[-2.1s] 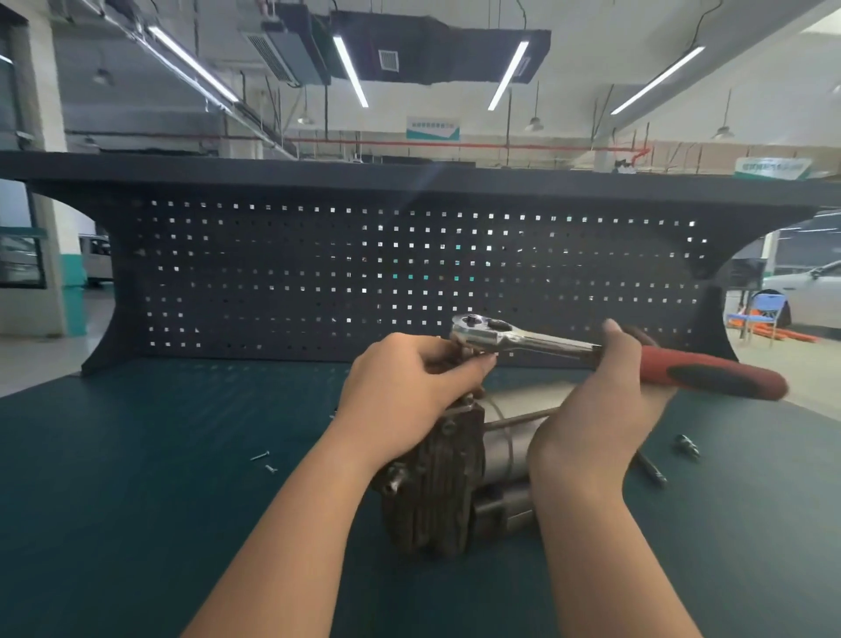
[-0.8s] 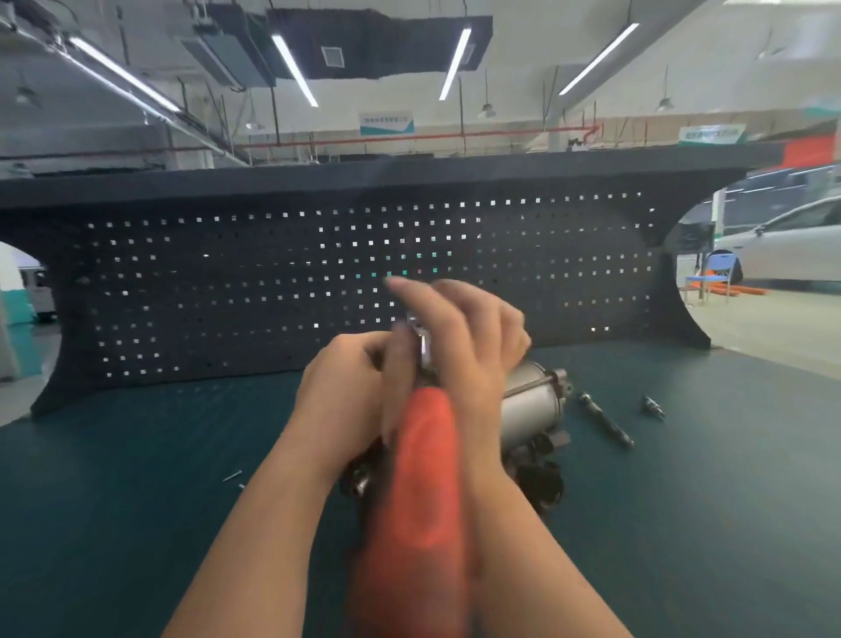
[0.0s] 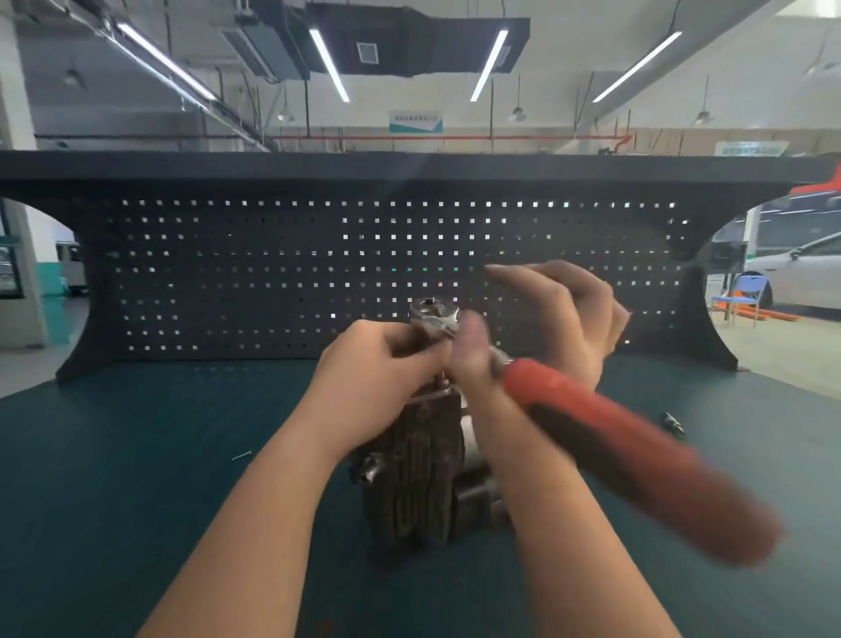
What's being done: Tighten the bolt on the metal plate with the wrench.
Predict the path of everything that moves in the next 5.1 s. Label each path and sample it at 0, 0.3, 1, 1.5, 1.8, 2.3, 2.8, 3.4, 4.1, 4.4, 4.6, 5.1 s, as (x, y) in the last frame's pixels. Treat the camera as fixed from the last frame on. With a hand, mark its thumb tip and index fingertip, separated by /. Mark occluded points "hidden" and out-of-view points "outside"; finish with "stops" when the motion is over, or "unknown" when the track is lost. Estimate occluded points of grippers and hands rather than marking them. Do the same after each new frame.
red-handled ratchet wrench: (552, 395) (609, 345) (329, 448) (602, 359) (586, 387) (427, 428) (400, 433) (474, 422) (571, 345) (599, 347) (617, 346) (712, 411)
metal compressor motor: (447, 467) (447, 467) (447, 467) (447, 467) (447, 467) (447, 467) (447, 467) (447, 467) (447, 467) (447, 467) (476, 456) (468, 444)
chrome socket bit: hidden (442, 337) (445, 339) (447, 341) hidden hidden hidden hidden (437, 343) (445, 352) (458, 351) hidden
left hand: (451, 326)/(457, 357) (482, 346)/(470, 353) unknown
right hand: (468, 307)/(482, 268) (563, 282)/(558, 246) (356, 351)/(316, 319) (533, 289)/(529, 252) (508, 297)/(521, 263) (408, 325)/(411, 281) (401, 331)/(393, 287) (434, 326)/(484, 258) (519, 286)/(506, 244) (570, 308)/(553, 280) (589, 308)/(576, 295) (666, 388)/(666, 390)

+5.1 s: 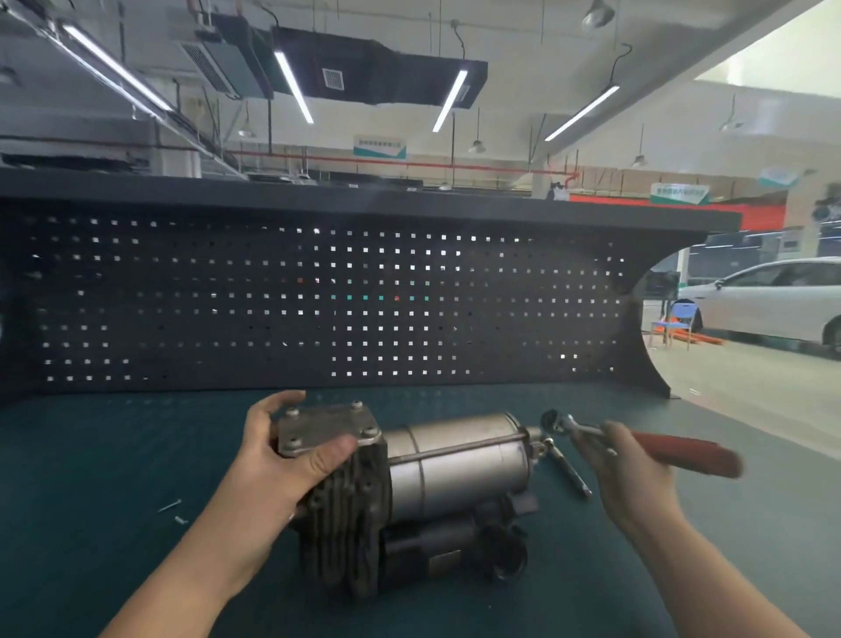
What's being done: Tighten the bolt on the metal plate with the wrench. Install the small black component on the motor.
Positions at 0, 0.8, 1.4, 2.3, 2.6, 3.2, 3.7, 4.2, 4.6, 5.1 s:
red-handled ratchet wrench: (644, 446) (601, 461) (585, 505) stops
metal compressor motor: (407, 500) (407, 502) (407, 497) (405, 491) (404, 490) (404, 489) (405, 495) (407, 513) (411, 527) (412, 525)
chrome socket bit: (615, 465) (615, 465) (633, 446) (566, 442) (555, 443) (562, 444) stops
left hand: (341, 451)/(316, 389) (331, 460)/(319, 394) (329, 454)/(311, 392) (342, 438)/(316, 395) (324, 448)/(325, 402) (325, 448)/(324, 402) (319, 439)/(302, 387) (310, 431)/(304, 411) (304, 448)/(288, 436) (275, 450)/(268, 443)
right hand: (602, 426)/(603, 428) (595, 456)/(601, 457) (631, 479)/(626, 446) (566, 469)/(546, 458) (563, 466)/(543, 457) (555, 432)/(542, 427) (500, 423)/(479, 419) (480, 435)/(459, 423) (474, 460)/(454, 427) (480, 448)/(470, 419)

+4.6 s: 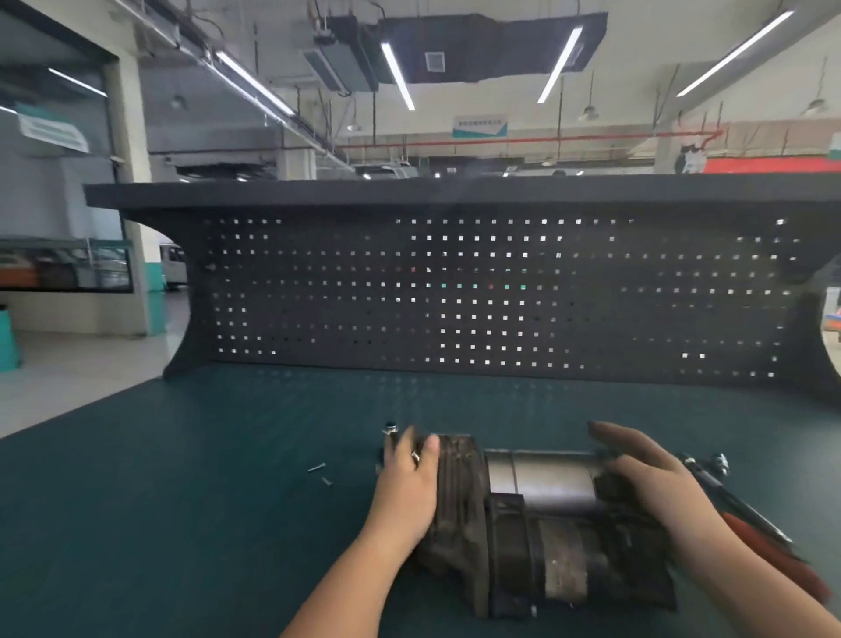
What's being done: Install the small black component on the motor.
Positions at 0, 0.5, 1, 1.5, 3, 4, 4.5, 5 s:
small black component: hidden (397, 448) (617, 422) (616, 467) (623, 496) (615, 478) (625, 498) (623, 498)
left hand: (432, 434)/(414, 419) (398, 430)/(392, 423) (608, 425)/(624, 433) (590, 454)/(610, 452) (617, 495)/(622, 493) (582, 463)/(600, 468) (618, 484)/(594, 493) (624, 495)/(605, 499)
right hand: (606, 467)/(584, 429) (613, 454)/(604, 423) (629, 462)/(614, 412) (644, 487)/(612, 448) (646, 516)/(618, 483) (664, 501)/(644, 482) (653, 519)/(646, 511) (651, 522)/(639, 509)

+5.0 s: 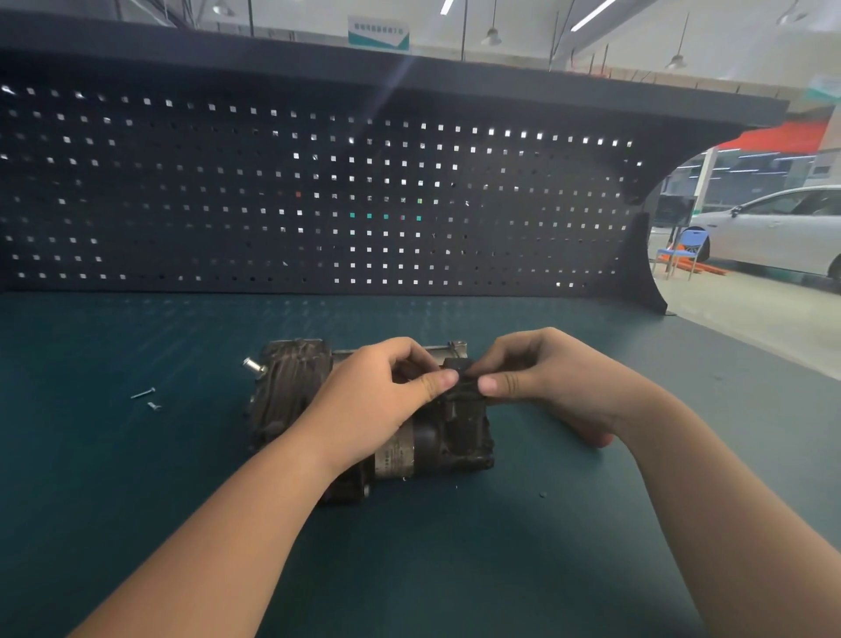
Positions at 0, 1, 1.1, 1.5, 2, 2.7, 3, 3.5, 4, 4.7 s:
red-handled ratchet wrench: (585, 431) (581, 341) (582, 351) (576, 387) (621, 377) (607, 386) (605, 384) (593, 376) (593, 370) (584, 381)
chrome socket bit: hidden (572, 209) (542, 241) (541, 289) (516, 345) hidden hidden hidden hidden hidden
chrome socket bit: hidden hidden hidden hidden (570, 349) (570, 349) (577, 328) (593, 278) (573, 268) (551, 270)
left hand: (455, 372)/(440, 379) (520, 230)/(517, 202) (534, 217)/(536, 204) (543, 292)/(553, 292) (519, 349)/(501, 343) (580, 339)/(542, 335) (583, 336)/(575, 333) (583, 281)/(585, 275) (566, 276)/(577, 276) (542, 275)/(569, 225)
right hand: (475, 391)/(470, 385) (569, 269)/(545, 287) (586, 252)/(557, 300) (572, 281)/(575, 337) (682, 319)/(666, 345) (648, 340)/(645, 359) (646, 328)/(639, 352) (619, 286)/(610, 336) (603, 270)/(592, 329) (577, 277)/(580, 340)

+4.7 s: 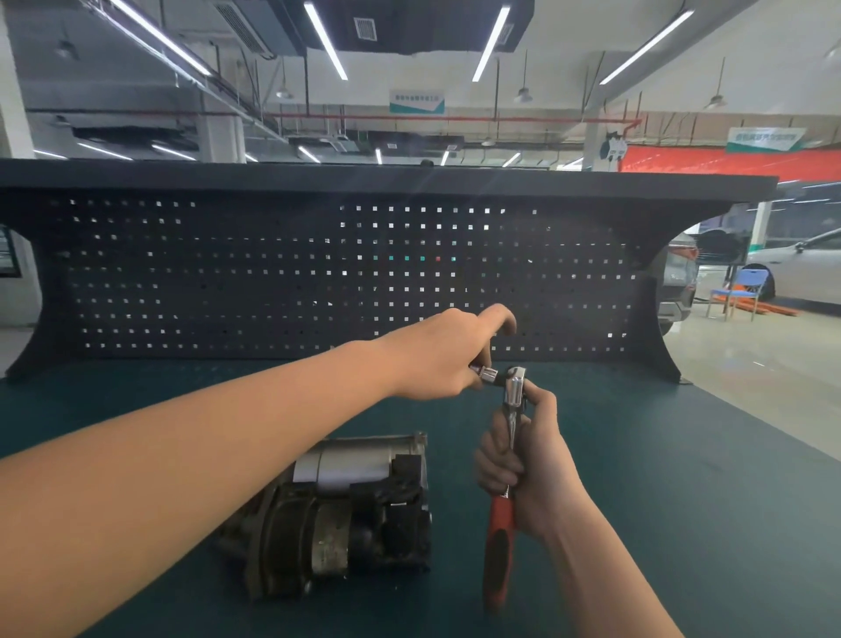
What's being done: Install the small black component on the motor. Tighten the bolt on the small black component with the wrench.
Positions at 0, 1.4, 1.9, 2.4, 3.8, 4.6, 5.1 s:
red-handled ratchet wrench: (503, 493) (525, 436) (522, 449) (520, 448) (501, 448) (504, 456) (487, 458)
chrome socket bit: (488, 376) (415, 384) (421, 422) (415, 426) hidden (403, 430) (406, 438)
long silver screw: (151, 468) (151, 468) hidden hidden (378, 476) (377, 473) (311, 453)
left hand: (482, 379)/(507, 333) (426, 380)/(412, 388) (201, 377)/(203, 383) (143, 478)/(157, 467) (418, 411)/(413, 443) (367, 377)/(387, 431) (333, 415)/(326, 442)
right hand: (513, 383)/(510, 447) (495, 405)/(451, 367) (490, 389)/(471, 406) (482, 391)/(465, 409) (410, 451)/(428, 418) (401, 447)/(427, 419) (407, 473)/(428, 438)

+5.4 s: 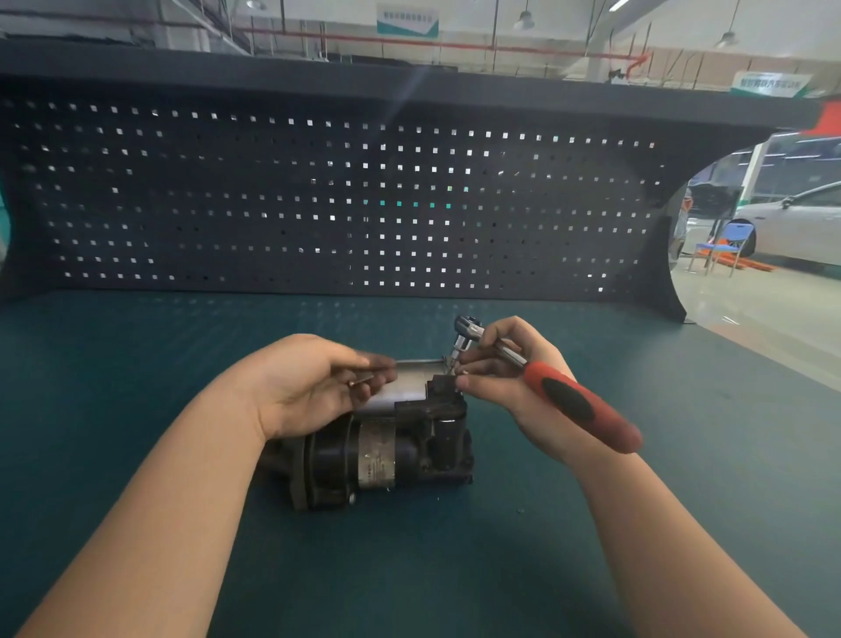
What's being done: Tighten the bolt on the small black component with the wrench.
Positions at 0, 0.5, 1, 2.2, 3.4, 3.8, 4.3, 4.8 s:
red-handled ratchet wrench: (541, 378) (533, 388) (537, 387) (612, 352) (569, 358) (574, 355) (534, 324) (466, 432)
chrome socket bit: (457, 350) (455, 352) (455, 353) (463, 343) (431, 362) (432, 362) (427, 357) hidden
long silver screw: (364, 380) (406, 376) (429, 402) (424, 402) (427, 398) (427, 401) (428, 405) hidden
left hand: (368, 366)/(393, 369) (410, 352)/(405, 354) (439, 389)/(430, 380) (439, 422)/(438, 390) (439, 407)/(429, 406) (440, 407)/(431, 399) (447, 362)/(447, 346) (430, 375)/(452, 401)
right hand: (457, 386)/(481, 354) (458, 394)/(477, 362) (454, 384)/(475, 362) (526, 312)/(536, 321) (482, 333)/(503, 347) (483, 333)/(505, 347) (474, 325)/(493, 333) (384, 361)/(434, 353)

